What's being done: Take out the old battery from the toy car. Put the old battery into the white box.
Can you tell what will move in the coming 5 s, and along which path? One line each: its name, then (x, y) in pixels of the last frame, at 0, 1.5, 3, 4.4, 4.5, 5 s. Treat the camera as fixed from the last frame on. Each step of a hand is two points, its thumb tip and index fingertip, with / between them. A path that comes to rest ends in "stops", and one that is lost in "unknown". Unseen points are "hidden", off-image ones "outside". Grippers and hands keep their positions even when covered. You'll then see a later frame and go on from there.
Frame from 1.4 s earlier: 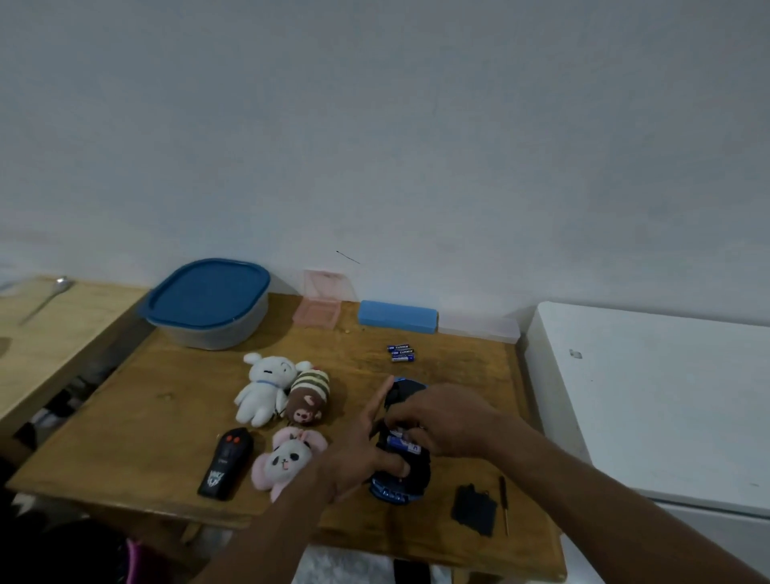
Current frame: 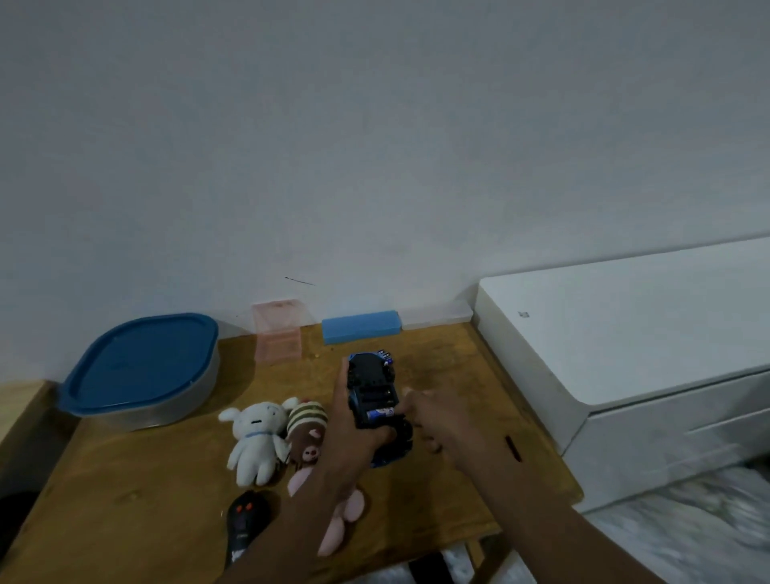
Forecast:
black and blue toy car: (377, 406) (433, 452) (452, 463) hidden hidden hidden
old blue battery: (383, 413) hidden (525, 382) (478, 322) stops
left hand: (389, 427)/(357, 354) (447, 482)/(398, 407) (438, 373)/(414, 343) (434, 313)/(432, 298) stops
right hand: (401, 399)/(399, 410) (461, 397)/(478, 409) (502, 356)/(506, 368) (459, 315)/(464, 318) stops

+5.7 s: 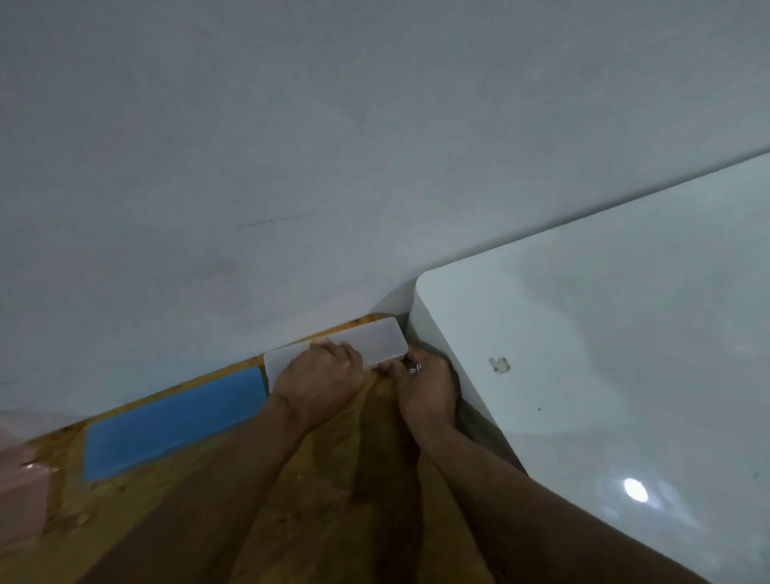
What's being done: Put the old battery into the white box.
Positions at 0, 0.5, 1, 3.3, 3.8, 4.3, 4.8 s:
left hand: (350, 367)/(349, 332) (350, 370)/(326, 358) (345, 366)/(328, 355) (289, 394)/(303, 355) (270, 440)/(294, 396) (288, 428)/(298, 380) outside/(272, 571)

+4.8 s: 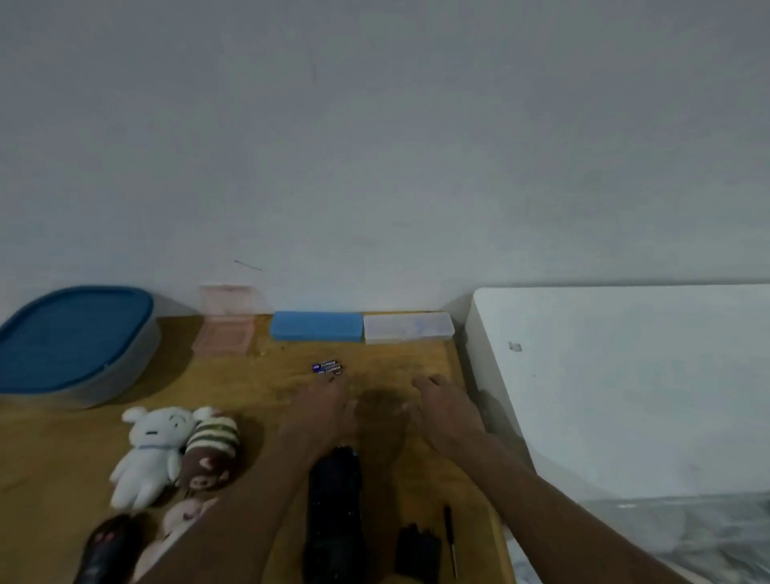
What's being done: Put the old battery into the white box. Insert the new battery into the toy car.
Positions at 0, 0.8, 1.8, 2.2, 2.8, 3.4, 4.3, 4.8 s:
black and blue toy car: (334, 515) (332, 534) (265, 445) (281, 367) (284, 357) (274, 355) (291, 359) (293, 368)
new blue battery: (325, 364) (325, 364) (325, 364) hidden hidden hidden hidden (356, 360)
new blue battery: (327, 368) (327, 368) (327, 368) hidden hidden hidden hidden (357, 363)
left hand: (356, 395)/(355, 381) (325, 570)/(326, 498) (257, 478)/(257, 407) (282, 386)/(276, 334) (288, 370)/(274, 331) (282, 369)/(255, 319) (298, 376)/(277, 319) (297, 385)/(280, 330)
right hand: (404, 400)/(410, 384) (355, 535)/(359, 496) (284, 448)/(294, 413) (299, 357)/(303, 339) (331, 388)/(315, 361) (317, 384)/(319, 365) (343, 360)/(339, 379) (350, 348)/(344, 353)

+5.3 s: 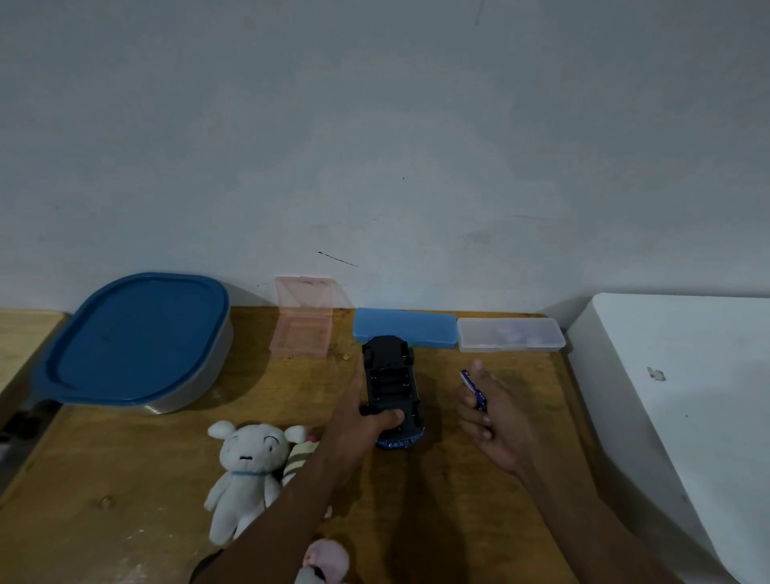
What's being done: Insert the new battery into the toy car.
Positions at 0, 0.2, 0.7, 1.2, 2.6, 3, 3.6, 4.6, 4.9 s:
black and blue toy car: (392, 391) (390, 392) (397, 394) (410, 395) (402, 393) stops
new blue battery: (469, 383) (465, 385) (449, 377) (425, 376) (403, 378) (401, 387) (406, 389) (398, 385) (399, 383)
new blue battery: (480, 399) (477, 398) (478, 374) (457, 368) (420, 384) (437, 378) (464, 385) hidden hidden
left hand: (401, 417)/(373, 348) (400, 417)/(375, 350) (407, 420)/(378, 352) (422, 419)/(396, 350) (414, 408)/(385, 347) (414, 428)/(387, 361) (415, 433)/(387, 362) (412, 428)/(388, 360) (413, 423)/(386, 355)
right hand: (471, 362)/(462, 381) (469, 362)/(462, 382) (458, 370)/(440, 370) (432, 362)/(439, 366) (414, 377)/(417, 377) (410, 365)/(425, 388) (455, 370)/(455, 384) (405, 370)/(404, 362) (394, 387)/(389, 384)

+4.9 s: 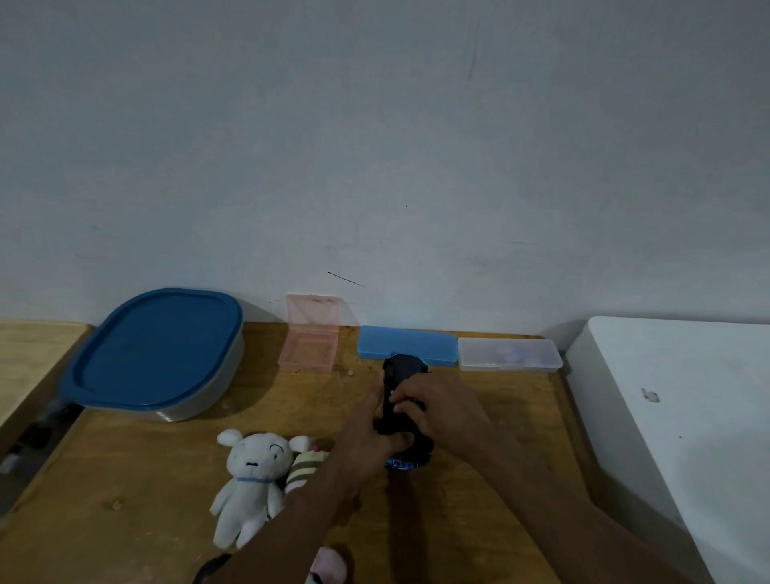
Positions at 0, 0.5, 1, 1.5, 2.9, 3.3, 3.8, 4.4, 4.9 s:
black and blue toy car: (403, 412) (409, 413) (406, 407) (407, 413) (400, 386) (401, 383) (398, 387) (407, 390) (407, 399)
new blue battery: (398, 395) (399, 392) (400, 389) hidden (397, 371) (400, 368) (396, 372) (407, 376) (404, 385)
new blue battery: hidden hidden hidden hidden (416, 384) (408, 385) (398, 393) (405, 397) (402, 406)
left hand: (412, 435)/(388, 369) (418, 436)/(394, 373) (413, 429)/(397, 369) (421, 434)/(395, 372) (407, 414)/(379, 350) (410, 409)/(383, 346) (405, 413)/(381, 352) (411, 420)/(391, 352) (416, 429)/(390, 356)
right hand: (394, 399)/(389, 396) (399, 404)/(397, 407) (404, 406)/(394, 402) (407, 411)/(398, 405) (428, 371)/(434, 367) (416, 370)/(423, 380) (409, 388)/(415, 393) (416, 394)/(433, 394) (415, 403)/(426, 380)

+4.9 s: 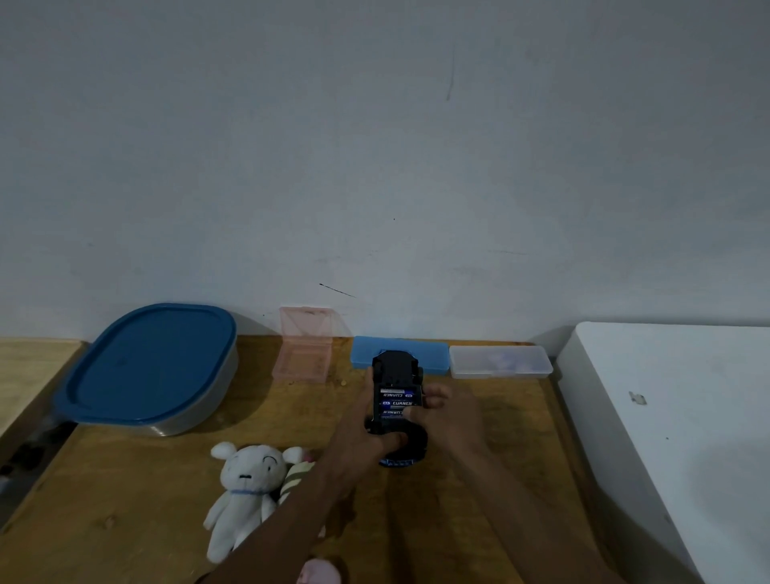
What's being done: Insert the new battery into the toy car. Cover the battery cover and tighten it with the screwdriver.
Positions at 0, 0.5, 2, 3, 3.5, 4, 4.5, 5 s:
black and blue toy car: (398, 407) (400, 423) outside outside outside outside outside outside
new blue battery: (396, 393) (397, 407) outside outside hidden hidden hidden hidden
new blue battery: (396, 403) (397, 417) outside outside hidden hidden hidden hidden
new blue battery: (395, 414) (398, 429) outside outside hidden hidden hidden hidden
left hand: (408, 437)/(381, 364) (414, 449)/(397, 378) outside outside outside outside outside/(450, 554) outside/(446, 528)
right hand: (407, 410)/(418, 388) (416, 417)/(417, 402) outside outside outside outside outside outside/(510, 574)

